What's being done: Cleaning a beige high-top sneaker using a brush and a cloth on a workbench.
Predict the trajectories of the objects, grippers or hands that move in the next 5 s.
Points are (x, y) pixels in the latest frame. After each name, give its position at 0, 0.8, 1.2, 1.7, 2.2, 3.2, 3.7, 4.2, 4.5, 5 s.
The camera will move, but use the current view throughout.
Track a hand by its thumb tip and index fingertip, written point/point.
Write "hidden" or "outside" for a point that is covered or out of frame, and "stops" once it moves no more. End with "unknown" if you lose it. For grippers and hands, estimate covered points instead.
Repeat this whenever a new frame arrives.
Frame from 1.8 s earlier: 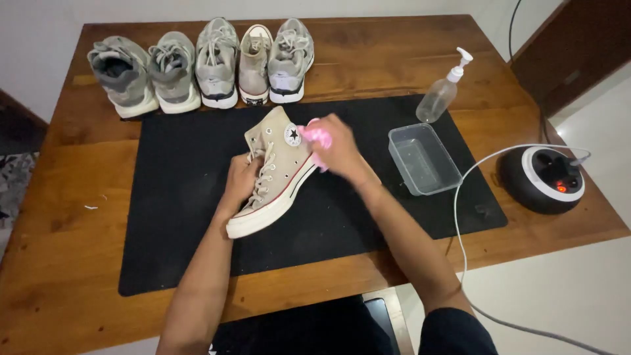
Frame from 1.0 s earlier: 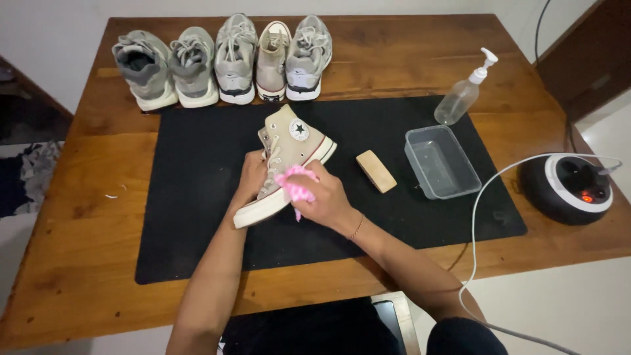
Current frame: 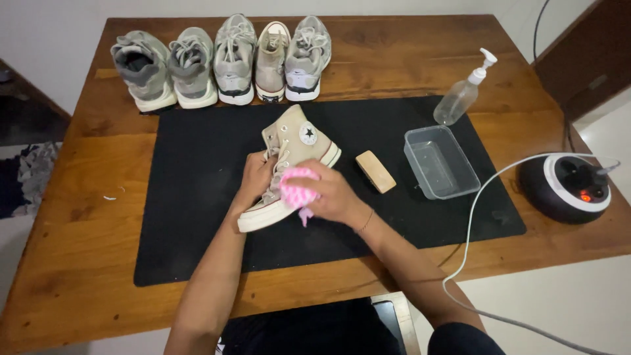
beige high-top sneaker: (288, 166) (288, 172) (288, 167) (289, 171) (289, 172) (290, 175) stops
pink cloth: (299, 190) (336, 153) (307, 190) (365, 106) (365, 121) (371, 122) stops
wooden shoe brush: (376, 172) (376, 172) (376, 172) (376, 172) (398, 166) (432, 157) (391, 120) (319, 163) (326, 166) (336, 155)
right hand: (293, 196)/(284, 181) (334, 150)/(331, 141) (299, 188)/(298, 181) (370, 107)/(369, 89) (359, 137)/(362, 115) (423, 164)/(427, 150) (394, 139)/(387, 126) (325, 183)/(314, 172) (330, 182)/(317, 170) (339, 170)/(332, 160)

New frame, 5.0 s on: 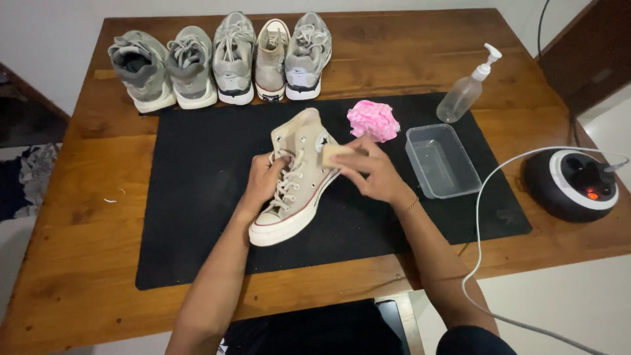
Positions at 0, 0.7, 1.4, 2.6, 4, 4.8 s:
beige high-top sneaker: (294, 178) (294, 177) (292, 177) (313, 176) (287, 181) (284, 174)
wooden shoe brush: (338, 156) (344, 139) (333, 150) (457, 130) (341, 170) (364, 164)
left hand: (286, 156)/(278, 173) (284, 156)/(279, 173) (285, 156)/(278, 172) (308, 160)/(304, 132) (304, 161)/(304, 173) (295, 157)/(293, 180)
right hand: (341, 170)/(334, 159) (342, 153)/(338, 138) (335, 166)/(328, 151) (423, 137)/(434, 112) (328, 182)/(321, 172) (354, 169)/(357, 155)

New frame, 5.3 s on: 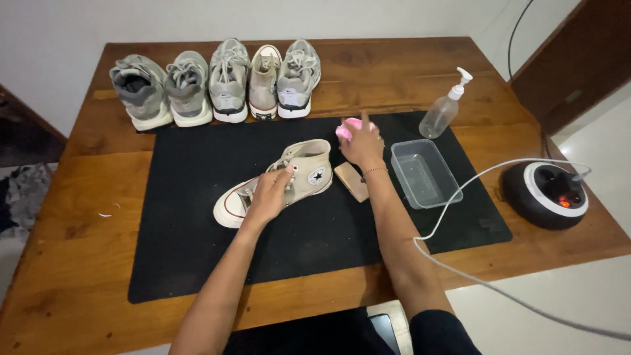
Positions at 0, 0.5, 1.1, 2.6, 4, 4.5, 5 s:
pink cloth: (354, 129) (330, 155) (296, 179) (343, 159) (305, 185) (322, 163) (297, 173)
right hand: (342, 141)/(343, 123) (325, 159)/(333, 153) (295, 186)/(294, 183) (342, 167)/(344, 167) (324, 200)/(292, 181) (309, 169)/(323, 161) (303, 183)/(289, 169)

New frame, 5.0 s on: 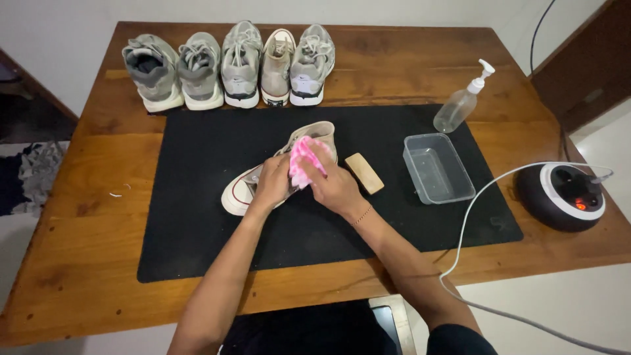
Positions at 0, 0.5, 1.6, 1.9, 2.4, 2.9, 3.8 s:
pink cloth: (307, 162) (318, 163) (319, 179) (319, 194) (318, 207) (332, 163) (362, 181)
left hand: (290, 157)/(298, 170) (290, 156)/(296, 172) (288, 156)/(294, 171) (291, 156)/(295, 173) (289, 157)/(296, 171) (288, 154)/(290, 174) (288, 158)/(280, 162)
right hand: (312, 172)/(299, 157) (325, 170)/(310, 166) (318, 183)/(314, 176) (319, 203)/(315, 187) (329, 217)/(317, 206) (330, 173)/(334, 162) (365, 172)/(354, 171)

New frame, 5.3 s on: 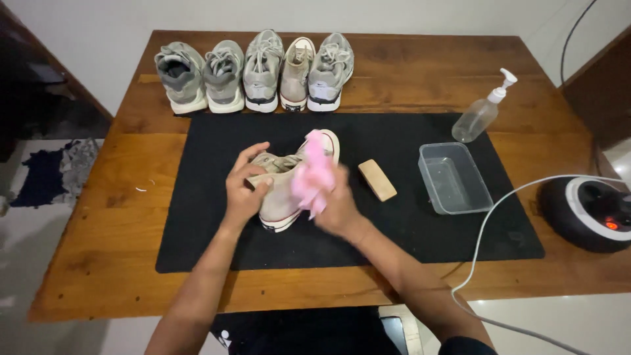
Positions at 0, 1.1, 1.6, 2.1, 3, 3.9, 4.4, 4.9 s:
pink cloth: (314, 176) (308, 176) (326, 171) (327, 171) (281, 182) (297, 207) (288, 191) (288, 198)
left hand: (272, 177)/(268, 176) (243, 162)/(248, 168) (258, 168)/(261, 174) (264, 171)/(267, 178) (253, 165)/(252, 182) (261, 169)/(258, 185) stops
right hand: (307, 195)/(301, 181) (321, 173)/(320, 166) (320, 165)/(327, 148) (323, 172)/(324, 162) (284, 204)/(283, 185) (299, 211)/(300, 202) (272, 211)/(276, 180) (287, 217)/(281, 201)

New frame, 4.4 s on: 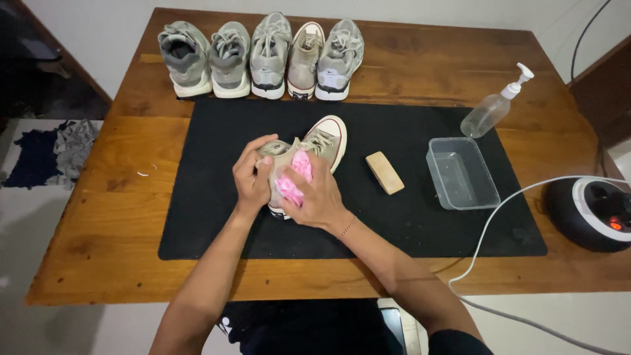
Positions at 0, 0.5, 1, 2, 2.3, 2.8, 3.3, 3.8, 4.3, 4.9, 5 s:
beige high-top sneaker: (300, 166) (302, 166) (305, 164) (297, 161) (299, 161) (296, 160) (289, 161) (328, 185) (314, 185) stops
pink cloth: (295, 178) (295, 186) (287, 185) (381, 121) (384, 125) stops
wooden shoe brush: (385, 173) (385, 173) (385, 173) (385, 173) (386, 167) (454, 170) (461, 162) (410, 137) (310, 182) (296, 201) (311, 183)
left hand: (269, 155)/(264, 173) (270, 156)/(264, 173) (270, 157)/(264, 170) (298, 173)/(275, 170) (294, 183)/(276, 164) (279, 185)/(268, 175) (263, 171)/(265, 175) (298, 187)/(308, 184) (284, 168)/(276, 182) (282, 164)/(275, 187) (287, 165)/(277, 190)
right hand: (279, 199)/(284, 167) (294, 205)/(288, 189) (285, 199)/(286, 189) (374, 139)/(389, 119) (374, 178)/(381, 161) (444, 176)/(447, 162) (452, 160)/(457, 157) (400, 145)/(412, 124) (317, 199)/(298, 191) (306, 214)/(289, 213) (318, 198)/(301, 193)

